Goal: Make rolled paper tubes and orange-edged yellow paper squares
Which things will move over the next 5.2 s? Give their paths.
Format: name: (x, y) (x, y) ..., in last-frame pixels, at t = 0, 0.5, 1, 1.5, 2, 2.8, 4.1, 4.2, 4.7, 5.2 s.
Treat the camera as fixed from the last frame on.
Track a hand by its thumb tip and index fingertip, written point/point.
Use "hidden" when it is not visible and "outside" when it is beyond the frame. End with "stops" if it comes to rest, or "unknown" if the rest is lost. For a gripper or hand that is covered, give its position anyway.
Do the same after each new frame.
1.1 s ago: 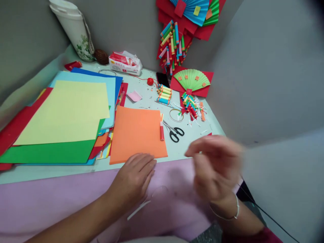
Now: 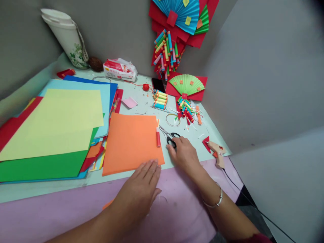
black-handled scissors: (168, 135) (174, 137) (178, 140) (175, 154) (174, 155) (174, 158) (175, 161) (175, 161) (172, 160) (172, 163)
left hand: (160, 187)/(159, 170) (157, 183)/(158, 165) (156, 181)/(157, 162) (156, 179)/(157, 159) (156, 179)/(158, 159) (156, 181)/(157, 159) (157, 181)/(157, 160) (156, 180)/(157, 160) (157, 182)/(155, 160) (156, 183)/(155, 160)
right hand: (170, 145)/(172, 141) (178, 144)/(177, 141) (182, 146)/(181, 145) (178, 158)/(182, 157) (181, 167)/(177, 157) (181, 177)/(175, 164) stops

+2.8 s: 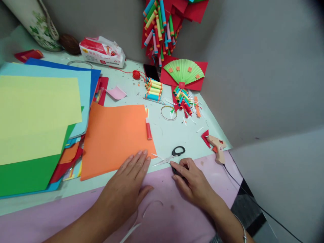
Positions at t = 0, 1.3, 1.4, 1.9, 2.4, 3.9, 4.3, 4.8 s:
right hand: (178, 177)/(170, 163) (179, 178)/(171, 165) (180, 178)/(172, 164) (177, 178)/(170, 164) (177, 179)/(169, 165) (178, 172)/(171, 161) (178, 170)/(169, 160) (179, 169)/(169, 160)

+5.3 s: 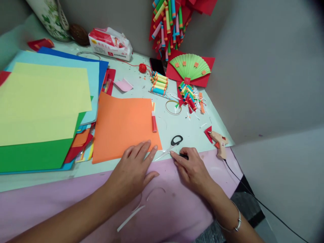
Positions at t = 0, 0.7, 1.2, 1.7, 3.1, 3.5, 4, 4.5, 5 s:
black-handled scissors: (169, 151) (169, 151) (169, 152) (167, 151) (166, 154) (167, 155) (167, 158) (163, 156) (164, 158)
left hand: (155, 168)/(156, 149) (155, 174)/(154, 149) (155, 173)/(154, 149) (155, 177)/(157, 151) (150, 179)/(148, 153) (151, 180)/(148, 154) (150, 180)/(148, 154) (151, 180)/(145, 152) (151, 179)/(145, 153)
right hand: (180, 162)/(171, 152) (179, 163)/(170, 153) (179, 164)/(171, 154) (177, 164)/(168, 154) (176, 167)/(168, 156) (176, 170)/(168, 158) (176, 173)/(168, 161) (172, 171)/(164, 159) (172, 173)/(164, 161)

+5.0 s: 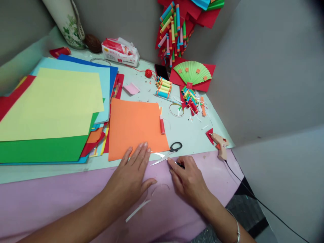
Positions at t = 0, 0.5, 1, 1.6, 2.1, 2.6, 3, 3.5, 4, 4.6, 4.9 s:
orange paper sheet: (137, 129) (138, 128) (139, 128) (139, 128) (140, 128) (139, 128) (139, 128) (143, 128) (142, 128) (143, 128) (144, 126)
left hand: (156, 175)/(150, 151) (153, 175)/(147, 149) (154, 174)/(148, 150) (154, 174)/(149, 149) (153, 179)/(147, 154) (155, 179)/(148, 154) (155, 179)/(147, 154) (153, 178)/(150, 153) (153, 178)/(147, 154) (153, 177)/(148, 153) (150, 174)/(142, 149)
right hand: (175, 171)/(168, 159) (174, 169)/(168, 157) (172, 171)/(166, 158) (173, 173)/(168, 159) (171, 170)/(165, 157) (171, 172)/(164, 158) (170, 172)/(164, 159) (172, 171)/(166, 157) (171, 173)/(164, 159) (171, 174)/(164, 160) (169, 171)/(163, 157)

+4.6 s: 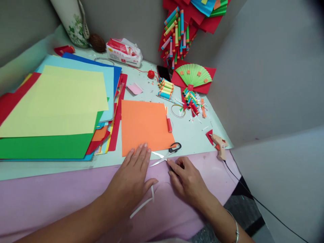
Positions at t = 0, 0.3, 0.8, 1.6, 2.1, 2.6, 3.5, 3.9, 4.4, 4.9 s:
black-handled scissors: (166, 157) (164, 154) (164, 156) (164, 158) (161, 155) (159, 156) (158, 154) (157, 155) (160, 155) (158, 157)
left hand: (156, 175)/(151, 152) (153, 172)/(146, 148) (155, 175)/(147, 151) (154, 175)/(148, 150) (152, 178)/(144, 152) (151, 179)/(144, 153) (149, 175)/(143, 152) stops
right hand: (174, 172)/(167, 159) (171, 169)/(165, 156) (172, 171)/(165, 158) (171, 175)/(165, 160) (168, 170)/(162, 157) stops

